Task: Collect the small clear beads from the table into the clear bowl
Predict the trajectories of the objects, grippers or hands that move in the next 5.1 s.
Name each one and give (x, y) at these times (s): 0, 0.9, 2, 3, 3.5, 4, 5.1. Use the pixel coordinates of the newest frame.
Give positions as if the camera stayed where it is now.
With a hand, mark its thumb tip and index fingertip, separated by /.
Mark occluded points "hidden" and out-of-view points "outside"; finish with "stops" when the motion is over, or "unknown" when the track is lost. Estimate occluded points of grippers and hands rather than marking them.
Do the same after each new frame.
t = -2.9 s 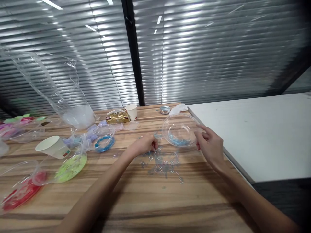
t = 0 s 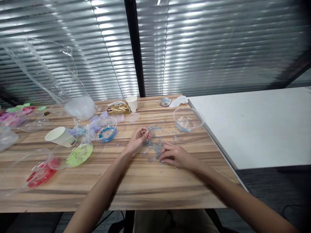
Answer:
left hand: (150, 132)/(148, 133) (156, 142)/(153, 140) (152, 135)/(158, 139) (162, 147)/(165, 148) (162, 146)/(166, 149) (163, 148)/(167, 151) (164, 150)/(167, 152)
right hand: (162, 161)/(159, 162) (161, 159)/(161, 161) (163, 153)/(159, 154) (165, 152)/(161, 151) (164, 152)/(161, 153) (163, 154)/(161, 155) (162, 155)/(160, 156)

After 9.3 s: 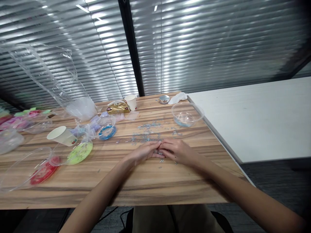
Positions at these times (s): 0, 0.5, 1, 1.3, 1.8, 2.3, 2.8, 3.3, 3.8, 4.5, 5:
clear plastic bowl with light blue beads: (187, 115) (187, 115) (187, 115) (187, 115) (187, 115) (187, 115) (187, 115) (187, 115) (186, 114) (159, 123) (153, 131)
bunch of small clear bluish beads: (158, 151) (158, 151) (158, 152) (158, 151) (158, 152) (157, 152) (158, 148) (162, 145) stops
left hand: (164, 143)/(168, 149) (164, 143)/(168, 148) (163, 143)/(167, 149) (163, 143)/(166, 148) (163, 143)/(167, 148) (164, 144)/(167, 149) (157, 136)/(163, 139) (147, 132)/(150, 129) (152, 136)/(152, 130) (147, 128)/(149, 126) (151, 139)/(157, 131)
right hand: (161, 151)/(158, 152) (161, 151)/(158, 153) (161, 153)/(159, 154) (161, 153)/(159, 154) (162, 152)/(159, 154) (161, 153)/(159, 154) (166, 143)/(160, 144) (189, 119)/(190, 111) (189, 119)/(189, 117) (167, 140)/(167, 138) (162, 150)/(163, 149)

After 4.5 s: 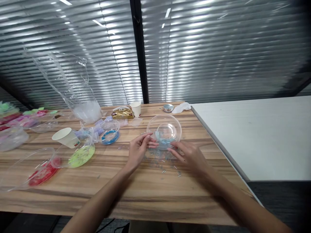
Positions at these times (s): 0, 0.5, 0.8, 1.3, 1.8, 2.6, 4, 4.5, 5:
clear plastic bowl with light blue beads: (164, 131) (157, 139) (157, 139) (183, 122) (181, 124) (178, 123) (196, 112) (193, 114) (181, 120)
left hand: (152, 136)/(153, 134) (155, 147)/(161, 140) (156, 144)/(161, 136) (157, 144)/(161, 142) (152, 148)/(161, 149) (161, 154)/(162, 153) (165, 161)/(173, 151) (164, 162)/(172, 151) (167, 170)/(171, 152)
right hand: (171, 149)/(171, 148) (166, 160)/(166, 158) (165, 161)/(165, 158) (184, 138)/(183, 137) (182, 137)/(181, 136) (178, 139)/(177, 138) (194, 129)/(191, 129) (193, 130)/(191, 131) (186, 135)/(184, 135)

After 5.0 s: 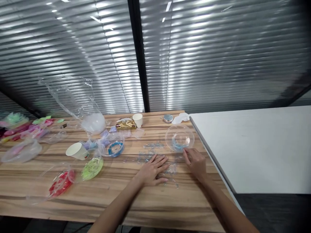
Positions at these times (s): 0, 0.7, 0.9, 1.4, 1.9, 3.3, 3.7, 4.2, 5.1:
clear plastic bowl with light blue beads: (180, 138) (178, 137) (179, 139) (176, 139) (167, 149) (220, 200) (199, 166) (194, 163) (196, 165)
left hand: (168, 182)/(171, 165) (156, 162)/(154, 149) (156, 161)/(154, 148) (155, 159)/(153, 147) (144, 188)/(143, 171) outside/(151, 224) (161, 169)/(162, 165) (163, 174)/(164, 172) (164, 166)/(166, 166)
right hand: (184, 151)/(183, 151) (183, 151)/(182, 151) (185, 151)/(184, 151) (183, 153)/(181, 153) (179, 160)/(176, 160) (233, 232)/(226, 222) (205, 188)/(201, 183) (200, 185)/(198, 182) (206, 188)/(201, 185)

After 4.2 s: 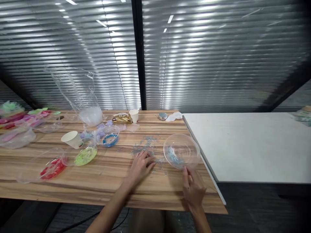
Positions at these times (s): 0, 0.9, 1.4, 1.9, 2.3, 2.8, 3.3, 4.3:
clear plastic bowl with light blue beads: (181, 151) (183, 154) (187, 156) (183, 152) (166, 127) (165, 131) (167, 133) (166, 134)
left hand: (153, 163)/(154, 162) (154, 158)/(157, 158) (154, 158)/(156, 157) (153, 158)/(155, 157) (151, 157)/(154, 158) (152, 159)/(154, 161) (149, 155)/(150, 157) (142, 178)/(142, 161)
right hand: (185, 170)/(183, 169) (190, 173)/(186, 171) (193, 175)/(190, 173) (190, 172)/(186, 171) (176, 142)/(172, 142) (173, 141)/(170, 141) (175, 143)/(173, 143) (174, 145)/(171, 146)

